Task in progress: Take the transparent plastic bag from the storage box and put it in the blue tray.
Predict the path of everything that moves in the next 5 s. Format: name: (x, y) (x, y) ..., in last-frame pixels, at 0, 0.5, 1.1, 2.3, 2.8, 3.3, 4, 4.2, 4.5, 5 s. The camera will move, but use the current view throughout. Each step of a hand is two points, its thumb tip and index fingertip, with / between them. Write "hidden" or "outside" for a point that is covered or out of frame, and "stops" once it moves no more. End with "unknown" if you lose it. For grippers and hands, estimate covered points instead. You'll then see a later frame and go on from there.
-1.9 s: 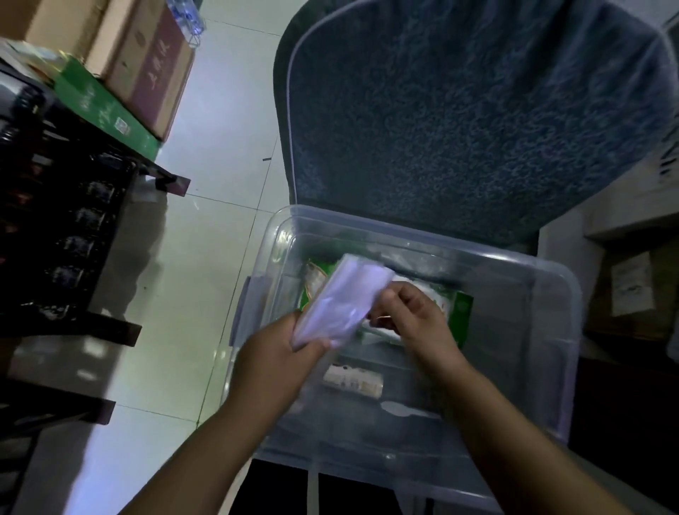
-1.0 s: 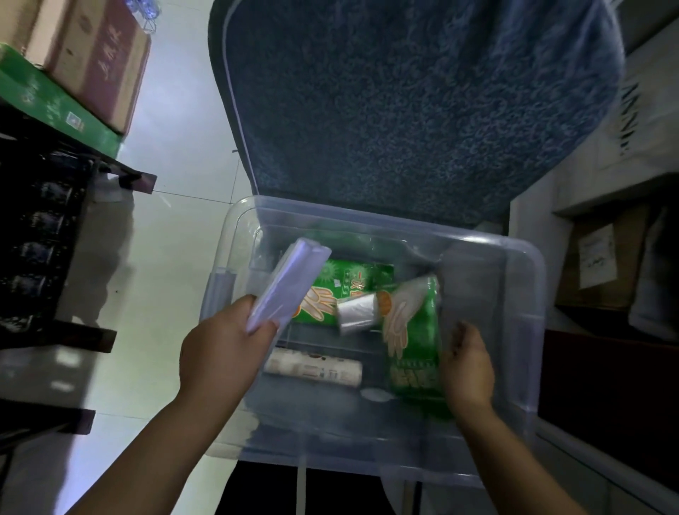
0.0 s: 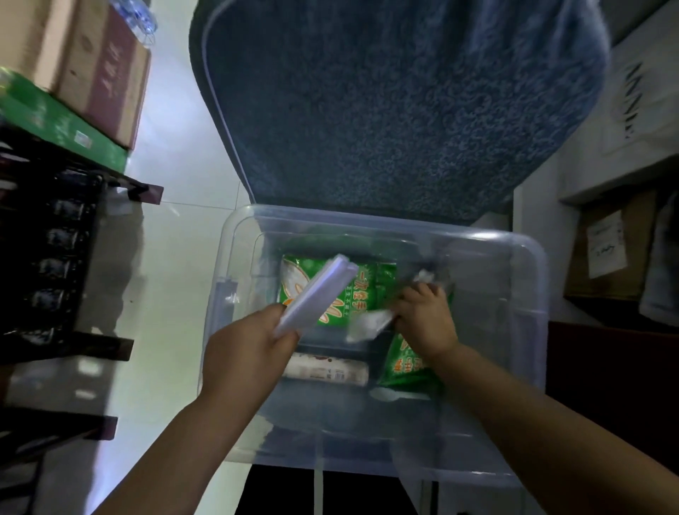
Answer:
folded transparent plastic bag bundle: (313, 301) (315, 374) hidden hidden hidden hidden outside outside outside outside
left hand: (291, 325)/(290, 328) (309, 379)/(281, 396) unknown
right hand: (396, 329)/(392, 318) (579, 412)/(563, 435) unknown

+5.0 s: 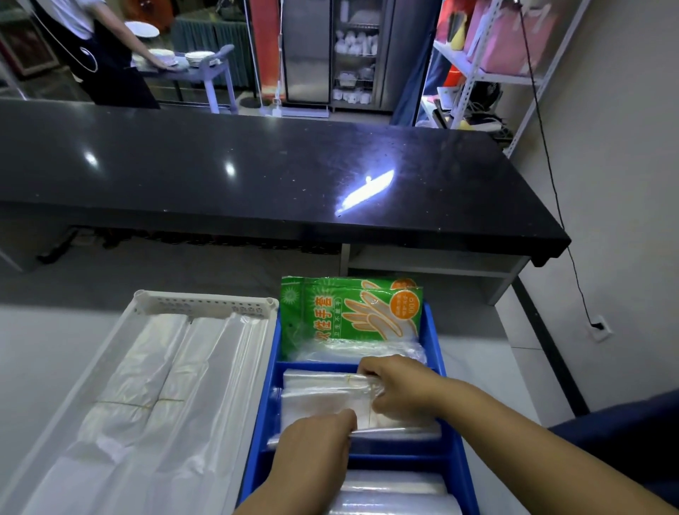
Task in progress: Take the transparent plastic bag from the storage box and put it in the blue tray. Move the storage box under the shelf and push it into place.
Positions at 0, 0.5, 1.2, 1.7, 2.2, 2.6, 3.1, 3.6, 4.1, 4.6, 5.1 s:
folded transparent plastic bag bundle: (339, 401) (354, 389) stops
folded transparent plastic bag bundle: (342, 383) (354, 378) (358, 373) stops
flat clear plastic bag stack: (359, 433) (363, 427) (358, 411) stops
white basket of plastic bags: (149, 409) (149, 409) (149, 409) (149, 409) (149, 409) (158, 428) (178, 410) (175, 416) (185, 415) stops
left hand: (351, 426)/(354, 427) (342, 405)/(349, 393) (264, 423)/(269, 410) outside outside unknown
right hand: (376, 401)/(357, 383) (388, 389)/(383, 385) (375, 376)/(375, 368) (214, 507)/(224, 502) outside outside outside outside outside outside outside

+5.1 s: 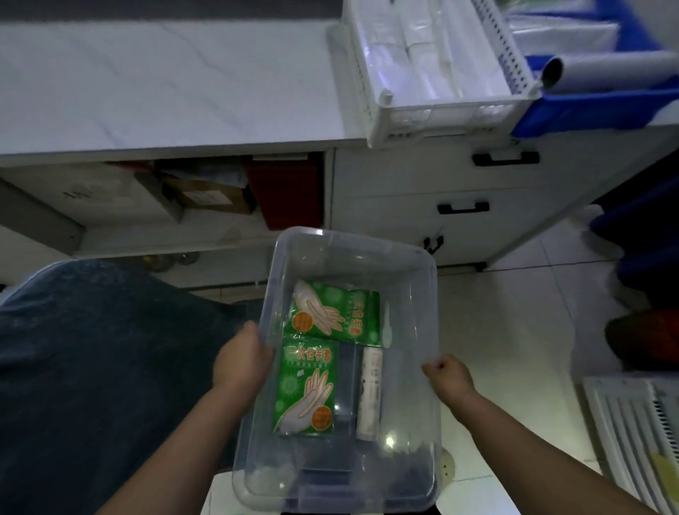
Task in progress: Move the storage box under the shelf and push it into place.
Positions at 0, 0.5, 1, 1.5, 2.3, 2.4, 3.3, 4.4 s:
clear plastic storage box: (342, 372) (553, 391) outside outside outside outside outside outside
green disposable glove packet: (334, 313) (520, 328) outside outside outside outside (640, 10) outside
left hand: (267, 342)/(256, 344) (515, 345)/(503, 340) outside outside outside outside outside outside
right hand: (423, 366)/(426, 371) (671, 407)/outside outside outside outside outside outside outside

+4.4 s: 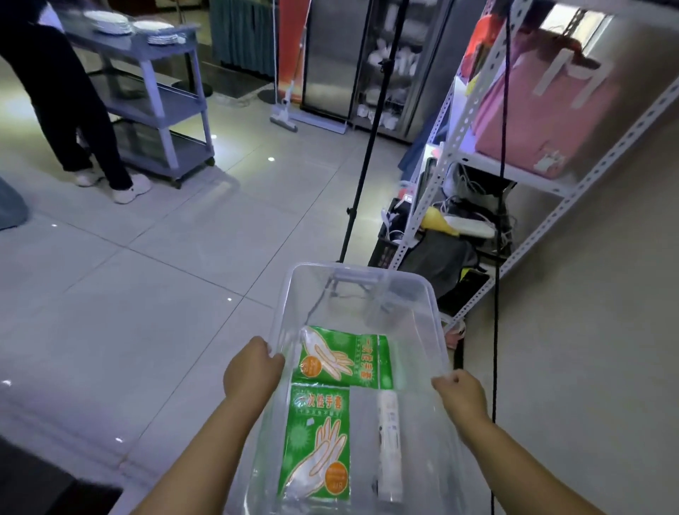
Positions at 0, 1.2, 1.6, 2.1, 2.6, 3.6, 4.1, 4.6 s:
clear plastic storage box: (358, 395) (225, 190) (216, 159) (243, 122) (273, 102) (346, 133) (356, 173) (357, 197)
green disposable glove packet: (343, 358) (230, 199) (228, 172) (247, 139) (283, 122) (353, 155) (360, 190) (359, 211)
left hand: (273, 353)/(268, 354) (167, 170)/(162, 168) (170, 135)/(165, 136) (207, 97)/(201, 99) (248, 80)/(243, 75) (330, 118)/(328, 116) (338, 162)/(336, 162) (340, 189)/(340, 186)
right hand: (435, 381)/(445, 388) (274, 173)/(278, 172) (262, 147)/(265, 144) (280, 117)/(282, 115) (305, 101)/(305, 100) (367, 137)/(368, 134) (376, 175)/(377, 177) (379, 204)/(379, 205)

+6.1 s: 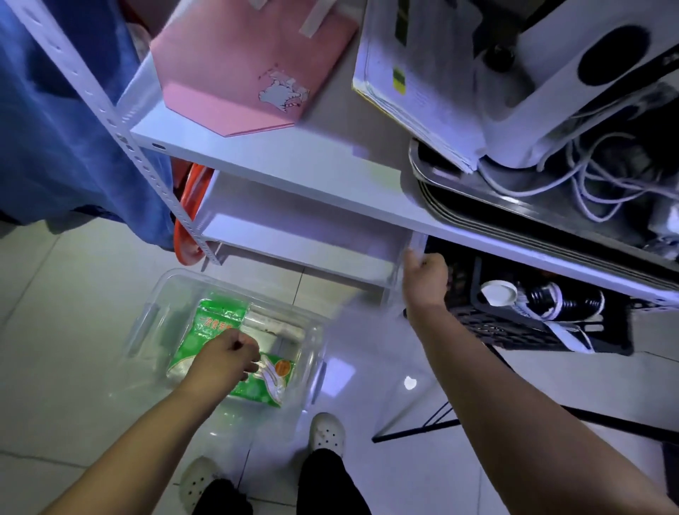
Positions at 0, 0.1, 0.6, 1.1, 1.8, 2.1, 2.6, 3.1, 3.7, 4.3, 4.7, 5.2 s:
clear plastic storage box: (225, 353) (225, 353) (225, 353) (225, 353) (225, 353) (225, 353) (225, 353) (225, 353) (225, 357) (240, 389) (281, 379) (309, 311)
clear plastic box lid: (377, 334) (369, 336) (298, 326) (215, 355) (227, 347) (232, 352) (231, 349) (235, 350) (235, 351) (249, 382) (289, 367) (318, 311)
green disposable glove packet: (207, 331) (207, 331) (207, 331) (207, 331) (207, 331) (207, 331) (207, 331) (207, 331) (207, 342) (213, 370) (246, 333) (289, 270)
left hand: (251, 350)/(255, 353) (267, 332)/(274, 332) (203, 329)/(245, 287) (104, 424)/(124, 412) (152, 428)/(162, 428) (160, 422)/(159, 418) (137, 346)/(128, 323) (141, 338)/(130, 317) (138, 337)/(130, 330) (142, 355)/(130, 364) (156, 313)/(142, 324) (222, 217)/(212, 217)
right hand: (409, 251)/(413, 270) (389, 270)/(397, 284) (301, 438)/(317, 423) (252, 465)/(260, 437) (291, 419)/(300, 408) (293, 418)/(303, 408) (300, 396)/(307, 396) (299, 379)/(304, 393) (302, 381)/(315, 384) (328, 412)/(329, 421) (383, 430)/(387, 447) (397, 381)/(398, 397)

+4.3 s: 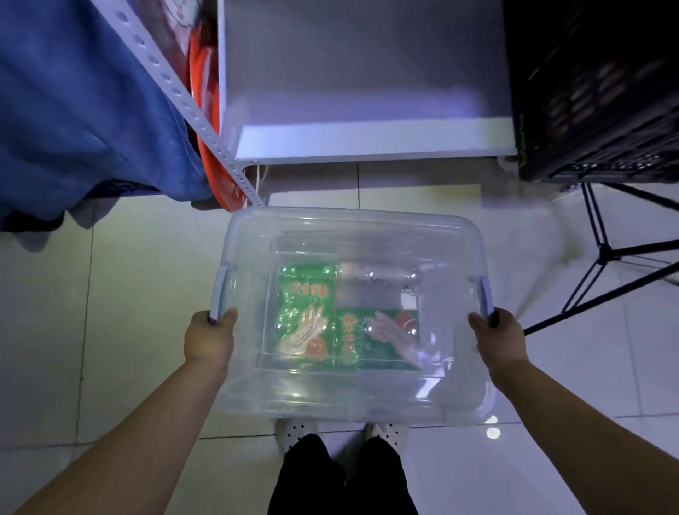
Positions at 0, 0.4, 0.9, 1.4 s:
clear plastic storage box: (353, 316) (440, 269) (448, 154) (424, 123)
clear plastic box lid: (353, 312) (440, 262) (454, 147) (430, 115)
green disposable glove packet: (306, 313) (341, 249) (368, 142) (362, 112)
left hand: (230, 307)/(221, 321) (231, 225)/(219, 244) (266, 55)/(251, 66) (289, 121)/(230, 57)
right hand: (473, 314)/(477, 323) (625, 294)/(640, 316) (628, 217)/(649, 235) (587, 207)/(572, 241)

